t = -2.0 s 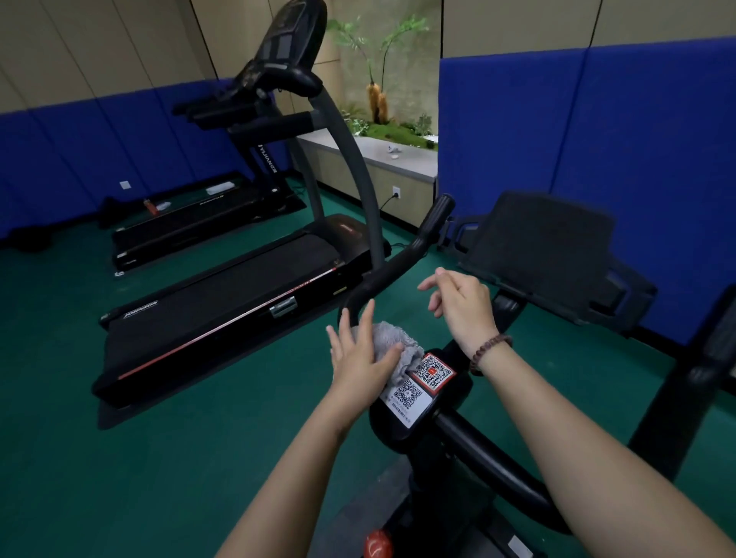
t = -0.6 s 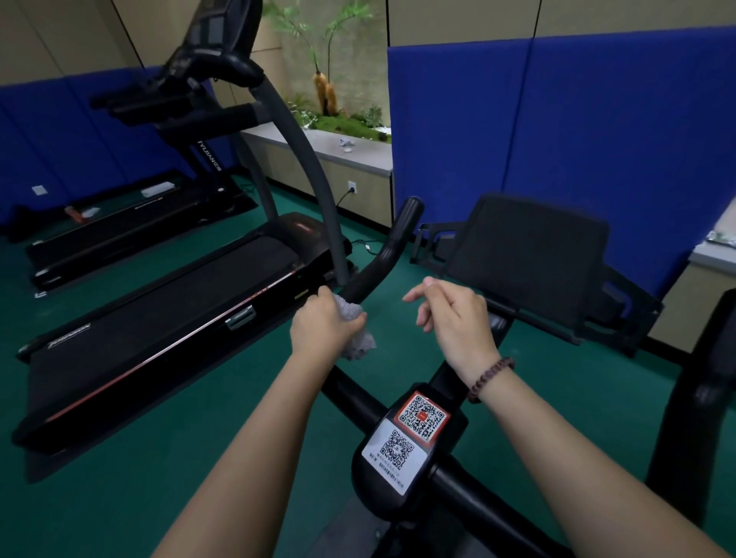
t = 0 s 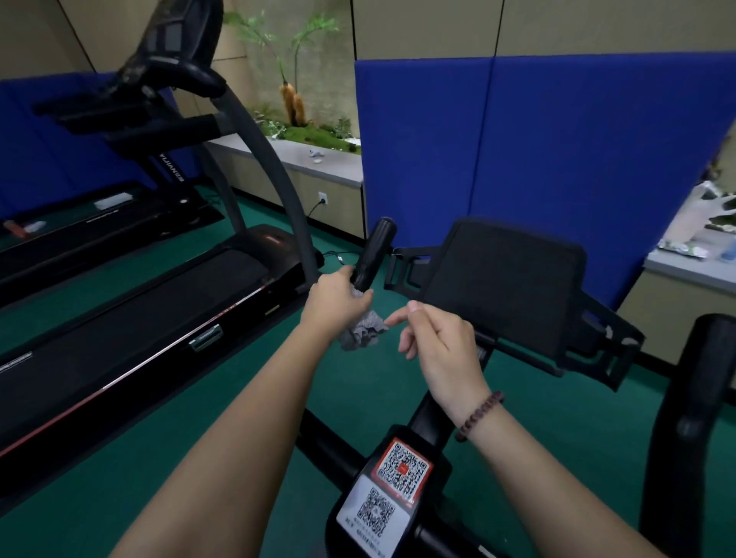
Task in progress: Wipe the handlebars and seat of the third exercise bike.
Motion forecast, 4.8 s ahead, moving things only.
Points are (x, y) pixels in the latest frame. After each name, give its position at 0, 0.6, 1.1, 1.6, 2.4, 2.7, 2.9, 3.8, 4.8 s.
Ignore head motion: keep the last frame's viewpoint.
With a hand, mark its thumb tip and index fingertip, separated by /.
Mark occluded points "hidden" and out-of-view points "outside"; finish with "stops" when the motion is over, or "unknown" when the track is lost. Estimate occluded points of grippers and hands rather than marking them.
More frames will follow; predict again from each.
gray cleaning cloth: (362, 326) (376, 299) (374, 247) (380, 234) (323, 356) (309, 370) (318, 378) (319, 523) outside
left hand: (371, 286)/(353, 271) (388, 250)/(367, 217) (390, 193)/(377, 170) (400, 238)/(383, 238) (333, 336)/(312, 332) (307, 367)/(288, 357) (313, 379)/(309, 362) (318, 510)/(315, 506) unknown
right hand: (412, 299)/(386, 327) (418, 299)/(391, 323) (416, 300)/(389, 324) (409, 307)/(378, 332) (405, 315)/(384, 347) (408, 319)/(386, 352) (415, 318)/(390, 352) (417, 516)/outside outside

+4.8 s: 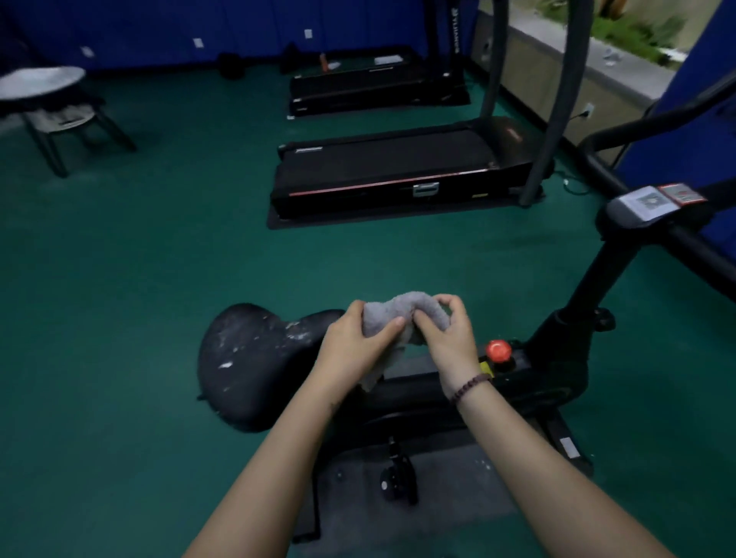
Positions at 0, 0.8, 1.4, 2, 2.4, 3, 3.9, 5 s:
gray cleaning cloth: (403, 316) (277, 354) (323, 323) (286, 317) (311, 324) (282, 313) (246, 321) (226, 346)
left hand: (403, 317)/(375, 327) (229, 345)/(238, 345) (190, 332)/(197, 332) (197, 328)/(209, 329) (188, 329)/(201, 340) (183, 334)/(201, 334) (254, 308)/(255, 289) (214, 318)/(222, 301)
right hand: (412, 314)/(425, 305) (270, 317)/(296, 293) (315, 292)/(323, 311) (281, 335)/(285, 322) (305, 319)/(311, 311) (279, 321)/(286, 304) (301, 303)/(312, 309) (295, 302)/(307, 320)

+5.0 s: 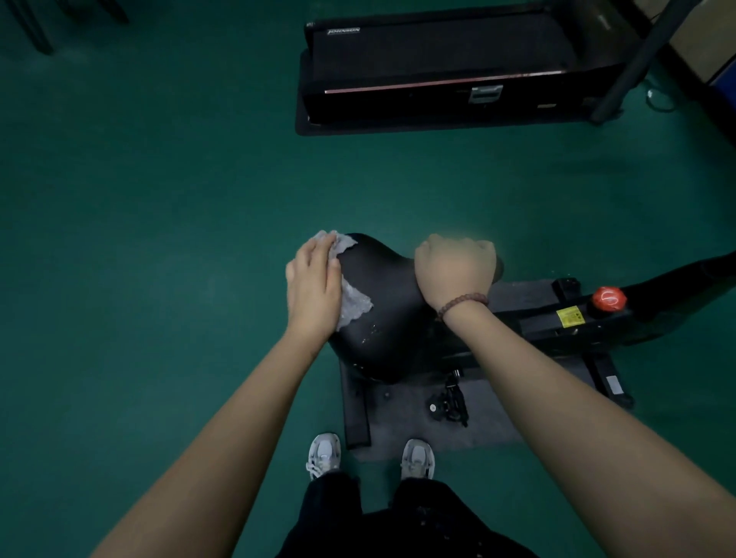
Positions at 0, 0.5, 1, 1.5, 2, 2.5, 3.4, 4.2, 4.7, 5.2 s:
gray cleaning cloth: (345, 288) (373, 325) (360, 278) (412, 300) (424, 276) (470, 270) (358, 292) (360, 314) (426, 271) (425, 306)
left hand: (334, 254)/(334, 232) (399, 349)/(390, 315) (360, 263)/(351, 239) (403, 265)/(411, 223) (337, 234)/(351, 226) (310, 249)/(323, 239) (293, 288)/(308, 278) (297, 270)/(313, 264) stops
right hand: (431, 239)/(434, 260) (434, 237)/(435, 258) (432, 240)/(436, 240) (442, 266)/(441, 243) (437, 239)/(442, 248) (461, 258)/(518, 244) (307, 300)/(317, 274) (318, 319)/(325, 288) (395, 250)/(402, 228) (408, 316)/(431, 288)

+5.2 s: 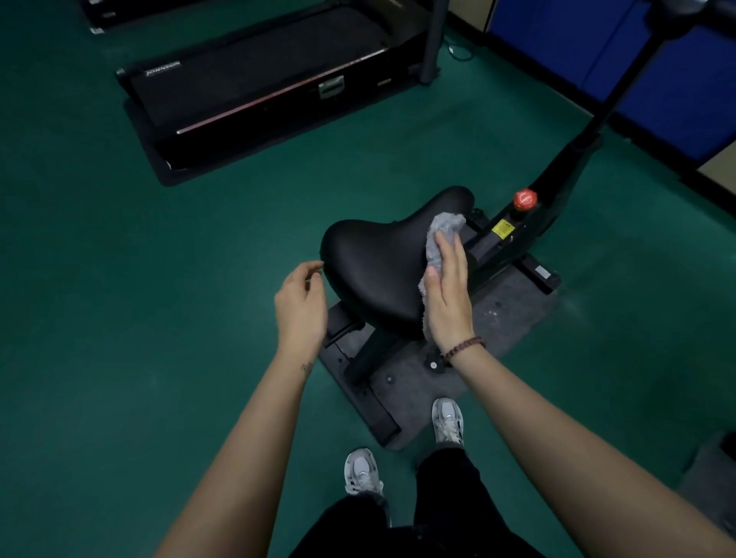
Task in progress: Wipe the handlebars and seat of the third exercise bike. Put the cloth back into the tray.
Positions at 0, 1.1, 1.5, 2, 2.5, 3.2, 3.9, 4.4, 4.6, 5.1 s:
gray cleaning cloth: (439, 247) (686, 280) outside outside outside outside outside outside outside outside
left hand: (312, 273)/(321, 261) (657, 220)/(661, 223) outside outside outside outside outside outside outside outside
right hand: (431, 262)/(435, 231) (673, 278)/(688, 263) outside outside outside outside outside outside outside outside

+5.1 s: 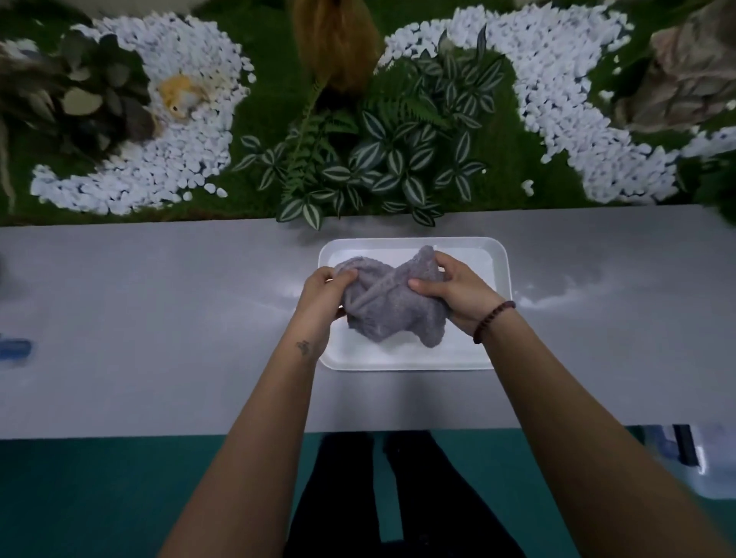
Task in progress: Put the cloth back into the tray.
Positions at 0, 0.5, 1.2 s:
gray cleaning cloth: (391, 298) (382, 305) (368, 284)
left hand: (353, 271)/(356, 278) (384, 269)/(393, 285) (348, 278)/(350, 275)
right hand: (405, 285)/(405, 267) (372, 260)/(376, 243) (385, 283)/(392, 273)

